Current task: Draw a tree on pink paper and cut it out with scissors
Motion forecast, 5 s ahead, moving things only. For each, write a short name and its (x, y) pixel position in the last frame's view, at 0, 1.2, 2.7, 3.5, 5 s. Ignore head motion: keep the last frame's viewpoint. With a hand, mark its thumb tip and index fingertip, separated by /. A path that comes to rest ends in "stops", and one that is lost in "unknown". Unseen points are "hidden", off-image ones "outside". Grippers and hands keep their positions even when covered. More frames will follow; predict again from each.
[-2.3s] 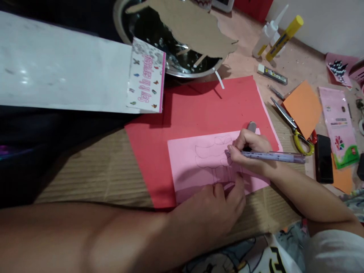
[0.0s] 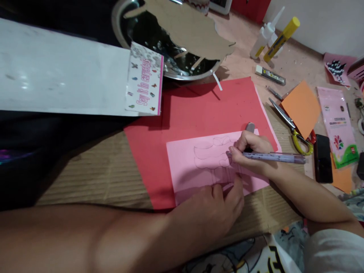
purple mechanical pencil: (266, 156) (273, 164) (254, 169) (249, 167) (291, 171)
small gray eraser: (250, 127) (250, 127) (228, 154) (227, 153) (252, 124)
left hand: (228, 199)/(236, 189) (230, 200)/(237, 190) (221, 195)/(238, 178) (219, 191)/(234, 177) (233, 132)/(234, 130)
right hand: (230, 149)/(245, 153) (235, 155)/(247, 159) (234, 159)/(227, 163) (236, 158)/(230, 165) (250, 158)/(257, 156)

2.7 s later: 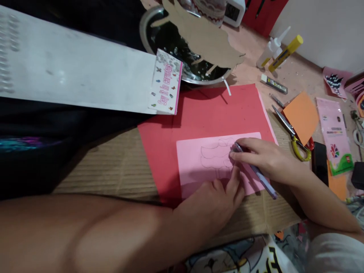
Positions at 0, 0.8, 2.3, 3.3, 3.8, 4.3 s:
purple mechanical pencil: (256, 171) (251, 168) (291, 174) (270, 159) stops
pink paper with pencil sketch: (222, 166) (222, 166) (220, 170) (214, 164) stops
small gray eraser: (232, 155) (231, 154) (255, 128) stops
left hand: (223, 194)/(239, 179) (221, 190)/(235, 178) (238, 135)/(238, 133) (208, 148)/(213, 157) (208, 151)/(215, 156) (210, 151)/(216, 155)
right hand: (237, 160)/(230, 164) (239, 159)/(233, 166) (253, 160)/(259, 158) (235, 153)/(252, 157) (236, 149)/(250, 155) (233, 150)/(249, 155)

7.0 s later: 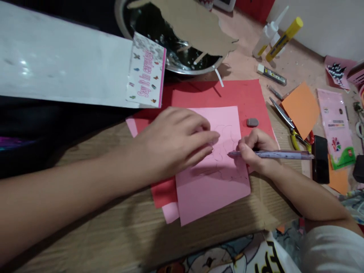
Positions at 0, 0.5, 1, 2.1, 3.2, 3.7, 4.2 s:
purple mechanical pencil: (271, 155) (274, 147) (305, 173) (269, 140) (279, 145) (270, 153) (271, 153)
pink paper with pencil sketch: (209, 161) (221, 161) (229, 169) (222, 162) stops
small gray eraser: (253, 122) (253, 122) (253, 122) (248, 129) (251, 122) stops
left hand: (209, 143)/(214, 137) (212, 137)/(206, 104) (181, 167)/(185, 128) (226, 195)/(238, 179) (226, 193)/(238, 177) (223, 190)/(237, 178) (224, 191)/(237, 179)
right hand: (234, 145)/(247, 152) (253, 129)/(243, 131) (281, 156)/(263, 154) (247, 135)/(245, 132) (254, 139)/(250, 131) (234, 147)/(251, 150) (234, 147)/(250, 151)

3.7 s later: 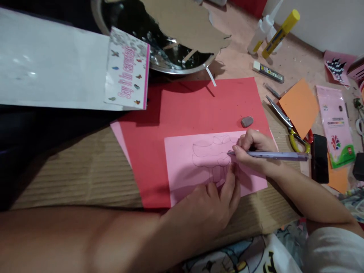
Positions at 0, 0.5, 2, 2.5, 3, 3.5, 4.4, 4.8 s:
purple mechanical pencil: (267, 155) (268, 155) (270, 153) (268, 155) (279, 153) (279, 173) (269, 167) (270, 167)
left hand: (219, 194)/(234, 180) (220, 195)/(234, 181) (221, 198)/(238, 178) (223, 194)/(237, 178) (224, 194)/(237, 178) (220, 195)/(233, 183) (224, 199)/(237, 185) (224, 200)/(237, 184)
right hand: (229, 149)/(247, 152) (229, 149)/(247, 153) (233, 147)/(250, 152) (231, 150)/(250, 152) (242, 141)/(254, 150) (244, 157)/(254, 160) (234, 153)/(247, 160) (236, 152)/(248, 159)

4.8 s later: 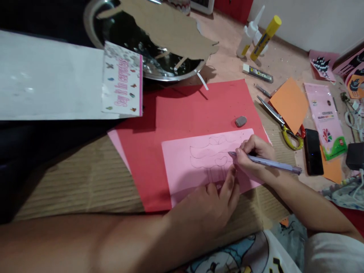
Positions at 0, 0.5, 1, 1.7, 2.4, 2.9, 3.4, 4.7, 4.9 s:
purple mechanical pencil: (265, 162) (265, 162) (267, 161) (264, 162) (264, 162) (269, 160) (252, 131) (259, 148) (283, 150)
small gray eraser: (241, 121) (241, 121) (241, 121) (241, 121) (241, 121) (241, 121) (238, 119) (243, 133) (245, 109)
left hand: (224, 199)/(235, 182) (223, 197)/(236, 181) (221, 196)/(236, 181) (220, 197)/(235, 181) (222, 197)/(236, 181) (222, 197)/(236, 180) (218, 195)/(236, 178) stops
right hand: (232, 151)/(244, 157) (232, 151)/(244, 157) (236, 149)/(248, 156) (232, 152)/(245, 157) (233, 152)/(246, 157) (239, 144)/(249, 152) (238, 123)/(233, 120) (245, 139)/(238, 141) (258, 134)/(254, 132)

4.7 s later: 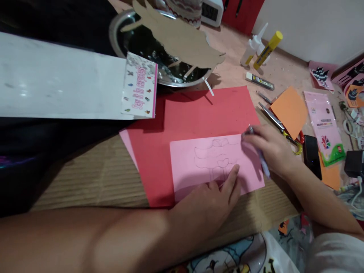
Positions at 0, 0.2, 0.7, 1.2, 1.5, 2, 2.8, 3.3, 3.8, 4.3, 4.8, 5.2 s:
purple mechanical pencil: (259, 152) (282, 154) (278, 164) (264, 162) (261, 162) (263, 162) (266, 162) (262, 163) (266, 163) (272, 151) (255, 132) (257, 174)
small gray eraser: (244, 137) (246, 114) (246, 114) (246, 114) (246, 114) (246, 114) (246, 114) (246, 114) (246, 114) (246, 114) (247, 117) (233, 157)
left hand: (218, 194)/(236, 181) (218, 196)/(235, 184) (221, 196)/(234, 184) (221, 197)/(239, 180) (221, 197)/(239, 180) (224, 197)/(237, 181) (224, 198)/(238, 182) (222, 197)/(237, 181) (221, 197)/(238, 181) (217, 197)/(237, 183) (215, 196)/(235, 181) (222, 197)/(239, 181)
right hand: (246, 143)/(239, 144) (258, 139)/(255, 137) (249, 151)/(247, 158) (229, 153)/(242, 158) (227, 153)/(241, 158) (229, 153)/(243, 157) (230, 153)/(243, 158) (229, 154)/(242, 158) (232, 152)/(246, 158) (247, 134)/(242, 134) (242, 119)/(244, 114) (237, 164)/(232, 162)

